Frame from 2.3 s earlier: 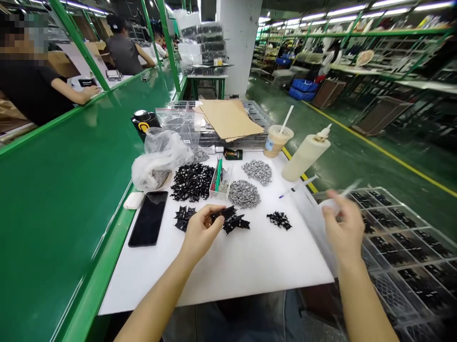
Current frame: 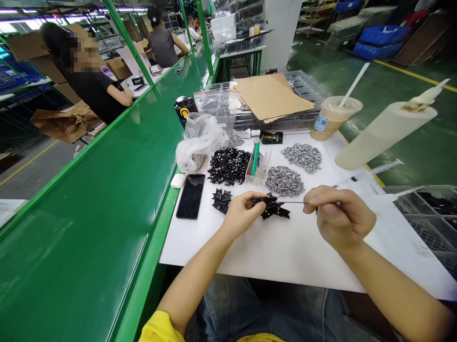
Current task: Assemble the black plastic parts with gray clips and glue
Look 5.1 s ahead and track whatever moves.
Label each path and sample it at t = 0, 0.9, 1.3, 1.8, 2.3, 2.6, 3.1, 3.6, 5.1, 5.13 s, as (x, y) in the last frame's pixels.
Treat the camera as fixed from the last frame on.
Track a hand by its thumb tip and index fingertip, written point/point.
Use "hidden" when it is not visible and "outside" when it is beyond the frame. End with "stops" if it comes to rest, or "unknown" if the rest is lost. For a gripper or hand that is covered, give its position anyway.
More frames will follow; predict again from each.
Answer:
thin metal pick tool: (307, 202) (294, 178) (273, 164) hidden hidden hidden hidden hidden hidden hidden
black plastic chassis part: hidden hidden hidden hidden (233, 202) (234, 205) (242, 198) (277, 212) (269, 210) (274, 209)
small black and gray clip: hidden hidden hidden hidden hidden (320, 201) (323, 181) (289, 209) (277, 206) (279, 206)
left hand: (263, 205)/(269, 199) (262, 204)/(267, 194) (266, 207)/(272, 196) (231, 186)/(240, 181) (239, 204)/(233, 197) (240, 208)/(236, 204) (245, 184)/(247, 187) (287, 225)/(281, 196) (276, 217)/(278, 197) (276, 215)/(278, 198)
right hand: (322, 204)/(310, 203) (306, 172)/(295, 172) (283, 168)/(281, 152) (319, 189)/(317, 191) (314, 201)/(316, 207) (315, 203)/(313, 206) (324, 184)/(312, 181) (294, 209)/(290, 209) (285, 211)/(276, 202) (290, 208)/(282, 198)

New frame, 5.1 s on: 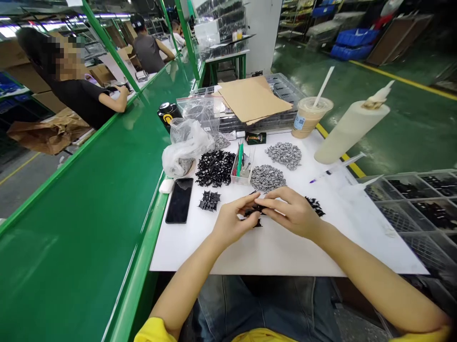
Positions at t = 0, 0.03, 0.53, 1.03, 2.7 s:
small white glue bottle: (353, 189) (353, 189) (353, 189) (351, 201) (321, 236)
black plastic chassis part: (251, 208) (255, 207) (249, 199) (257, 207) (261, 211)
left hand: (259, 214)/(261, 195) (258, 212)/(260, 196) (253, 203)/(254, 193) (258, 212)/(262, 201) (258, 214)/(265, 209)
right hand: (266, 208)/(256, 200) (270, 205)/(261, 196) (340, 193)/(343, 184) (322, 201)/(316, 191) (299, 236)/(290, 229)

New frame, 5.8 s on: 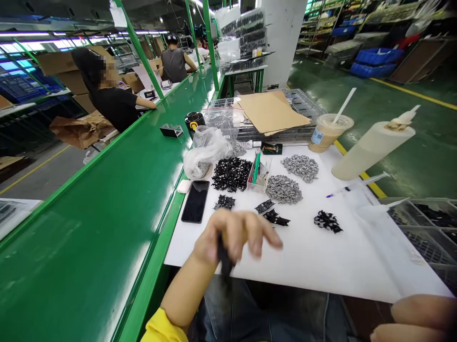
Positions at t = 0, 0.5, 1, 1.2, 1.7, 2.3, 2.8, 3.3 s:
thin metal pick tool: hidden hidden hidden (264, 174) (291, 176) (297, 196) (292, 208) (290, 209)
black plastic chassis part: (224, 256) (270, 203) (264, 200) stops
left hand: (245, 239)/(259, 240) (271, 206)/(276, 200) (262, 203)/(269, 197) (263, 203)/(268, 198) (264, 206)/(268, 201) stops

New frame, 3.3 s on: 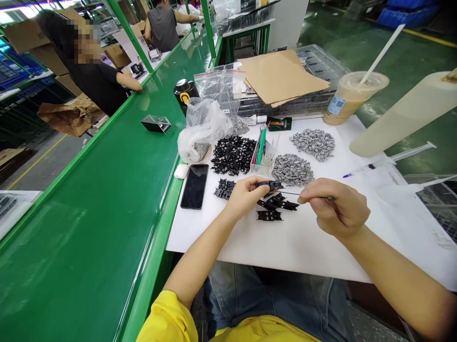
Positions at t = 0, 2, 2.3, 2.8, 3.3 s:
black plastic chassis part: hidden (231, 180) (254, 187) (275, 193) (274, 213)
small black and gray clip: hidden (337, 189) (327, 178) (282, 190) hidden
left hand: (270, 188)/(273, 187) (234, 181)/(234, 175) (264, 190)/(265, 181) (280, 193)/(275, 185) (280, 192)/(281, 194)
right hand: (308, 196)/(299, 199) (339, 182)/(343, 185) (328, 170)/(317, 173) (287, 193)/(281, 191) (277, 204)/(272, 206)

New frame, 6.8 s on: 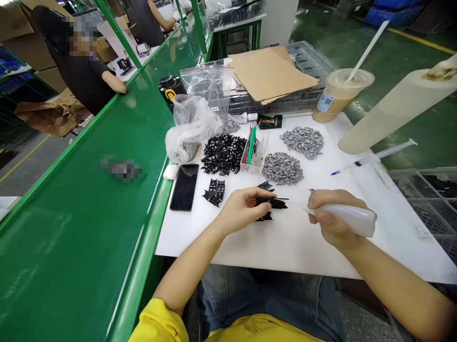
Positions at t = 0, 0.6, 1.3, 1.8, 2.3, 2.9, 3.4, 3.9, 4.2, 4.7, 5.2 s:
small white glue bottle: hidden (346, 218) (340, 243) (339, 241) (365, 211) (384, 189) stops
thin metal pick tool: hidden hidden hidden hidden hidden hidden (253, 152) (305, 188) (301, 184) (297, 200) (306, 195)
black plastic chassis part: (271, 202) (271, 202) (271, 201) (270, 201) (262, 193) stops
left hand: (273, 206)/(278, 199) (272, 206)/(277, 198) (269, 202)/(271, 198) (270, 202)/(271, 198) (261, 195)/(264, 190) (261, 196)/(266, 187) (256, 192)/(262, 184) (260, 196)/(264, 187) (261, 196)/(265, 188) (260, 192)/(262, 193) (258, 191)/(263, 191)

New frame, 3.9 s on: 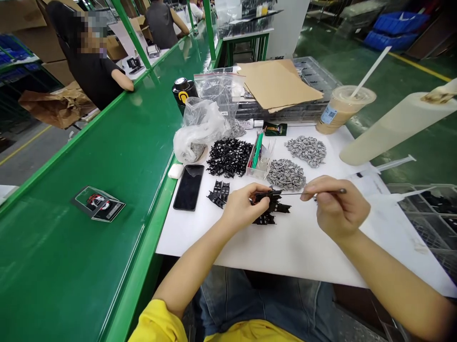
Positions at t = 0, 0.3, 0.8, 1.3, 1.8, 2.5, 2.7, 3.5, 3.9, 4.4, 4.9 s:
thin metal pick tool: (314, 193) (309, 189) (306, 204) (314, 200) (297, 160) hidden hidden hidden hidden hidden hidden
black plastic chassis part: hidden hidden hidden hidden hidden (223, 188) (221, 186) (250, 181) (282, 203) (285, 209) (273, 206)
small black and gray clip: hidden hidden hidden hidden hidden hidden (321, 198) (304, 183) (289, 195) (286, 198) hidden
left hand: (266, 200)/(270, 192) (267, 200)/(270, 192) (266, 195)/(268, 196) (265, 195)/(269, 195) (263, 201)/(270, 195) (224, 183)/(219, 176) (222, 182)/(216, 176) (258, 184)/(254, 171) (292, 224)/(289, 188) (291, 225)/(291, 189) (283, 214)/(289, 190)
right hand: (319, 192)/(309, 191) (310, 188)/(301, 186) (316, 209)/(307, 207) (326, 199)/(314, 199) (297, 159)/(285, 160) (334, 185)/(332, 188) (319, 195)/(322, 198) (308, 183)/(302, 180) (292, 199)/(290, 199) (299, 205)/(286, 201) (291, 204)/(283, 198)

